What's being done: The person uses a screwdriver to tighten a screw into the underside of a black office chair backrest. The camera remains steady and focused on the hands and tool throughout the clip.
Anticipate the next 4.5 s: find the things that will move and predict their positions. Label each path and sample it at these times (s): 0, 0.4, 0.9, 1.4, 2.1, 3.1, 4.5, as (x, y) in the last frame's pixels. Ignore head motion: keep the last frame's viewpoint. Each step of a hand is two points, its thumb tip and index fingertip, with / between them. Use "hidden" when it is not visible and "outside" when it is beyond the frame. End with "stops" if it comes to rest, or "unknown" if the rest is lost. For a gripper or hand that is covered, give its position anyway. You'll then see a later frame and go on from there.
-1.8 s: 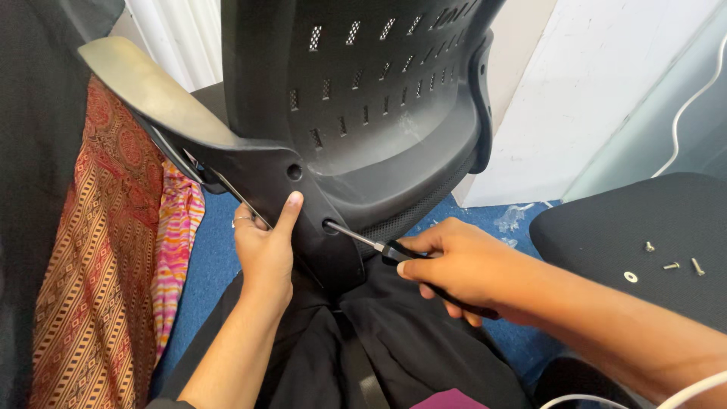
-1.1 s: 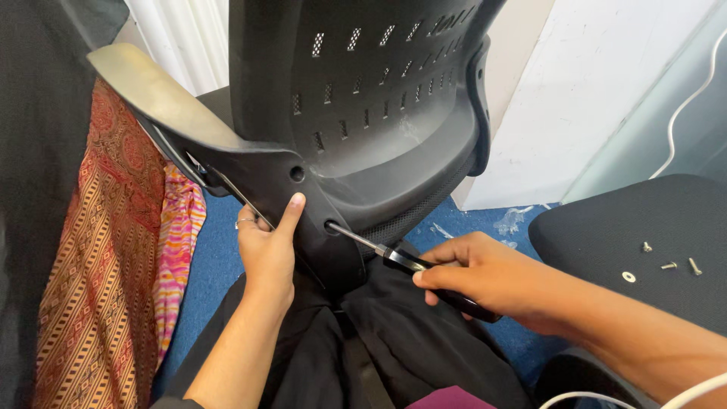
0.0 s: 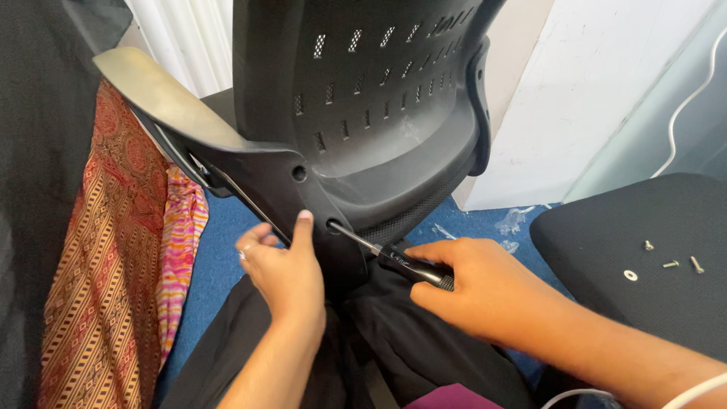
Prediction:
black-handled screwdriver: (404, 265) (408, 259) (415, 254) (413, 242) (410, 213) (409, 235) (410, 226)
left hand: (307, 212)/(269, 225) (374, 242)/(391, 252) (368, 239)/(390, 232) (367, 221)/(381, 225) (365, 204)/(388, 212) (364, 210)/(382, 218) (364, 214)/(393, 217)
right hand: (431, 293)/(419, 265) (423, 293)/(418, 239) (459, 276)/(460, 262) (452, 282)/(448, 221) (447, 221)/(449, 181) (453, 280)/(415, 245) (461, 254)/(453, 206)

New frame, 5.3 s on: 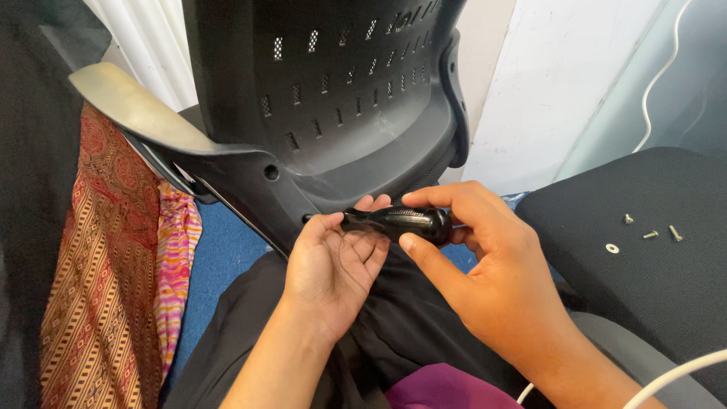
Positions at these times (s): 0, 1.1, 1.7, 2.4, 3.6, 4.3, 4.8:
left hand: (337, 211)/(368, 200) (342, 210)/(367, 222) (345, 216)/(365, 211) (336, 204)/(355, 203) (343, 204)/(369, 211) (344, 209)/(373, 209) (349, 208)/(377, 211)
right hand: (410, 242)/(411, 206) (406, 244)/(407, 212) (412, 235)/(430, 226) (406, 246)/(399, 195) (411, 238)/(415, 200) (402, 244)/(410, 207) (406, 237)/(421, 198)

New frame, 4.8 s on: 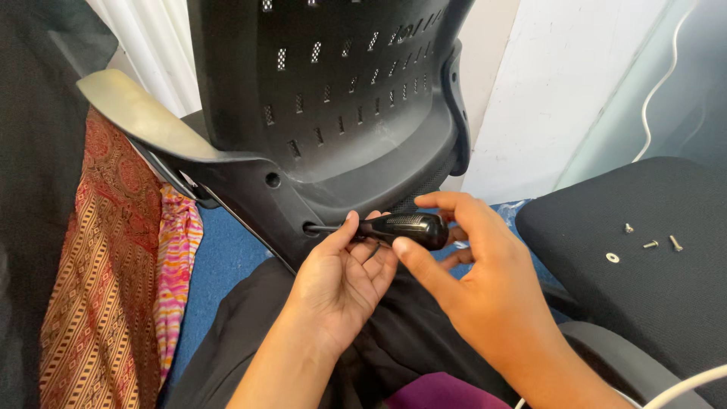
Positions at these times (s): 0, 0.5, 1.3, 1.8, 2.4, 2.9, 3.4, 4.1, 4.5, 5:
left hand: (351, 215)/(378, 218) (347, 212)/(367, 220) (339, 207)/(358, 216) (341, 209)/(364, 215) (354, 223)/(378, 227) (350, 215)/(381, 221) (347, 218)/(380, 217) (354, 230)/(374, 230) (356, 222)/(378, 231) (346, 220)/(379, 228)
right hand: (407, 245)/(423, 206) (424, 249)/(400, 214) (423, 243)/(398, 209) (414, 225)/(424, 198) (416, 227)/(428, 213) (418, 250)/(407, 221) (412, 232)/(418, 227) (411, 228)/(421, 215) (421, 255)/(399, 221) (405, 253)/(408, 219)

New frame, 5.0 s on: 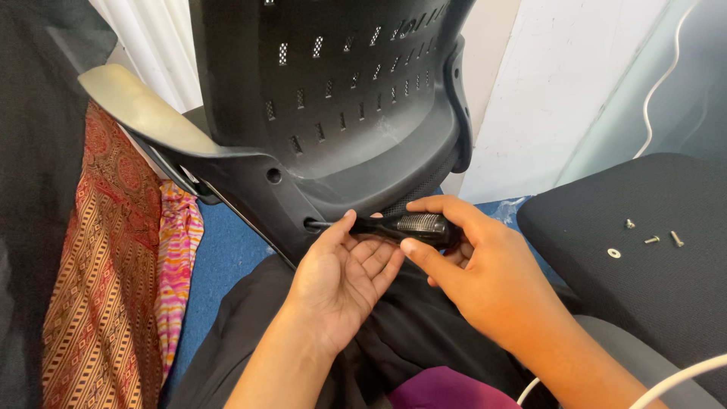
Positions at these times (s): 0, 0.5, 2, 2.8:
black-handled screwdriver: (381, 226) (389, 237) (383, 262) (387, 242)
left hand: (346, 215)/(379, 223) (358, 234)/(383, 230) (305, 245)/(319, 256) (277, 211)/(271, 204)
right hand: (406, 248)/(409, 214) (419, 242)/(439, 224) (391, 287)/(389, 265) (402, 239)/(400, 262)

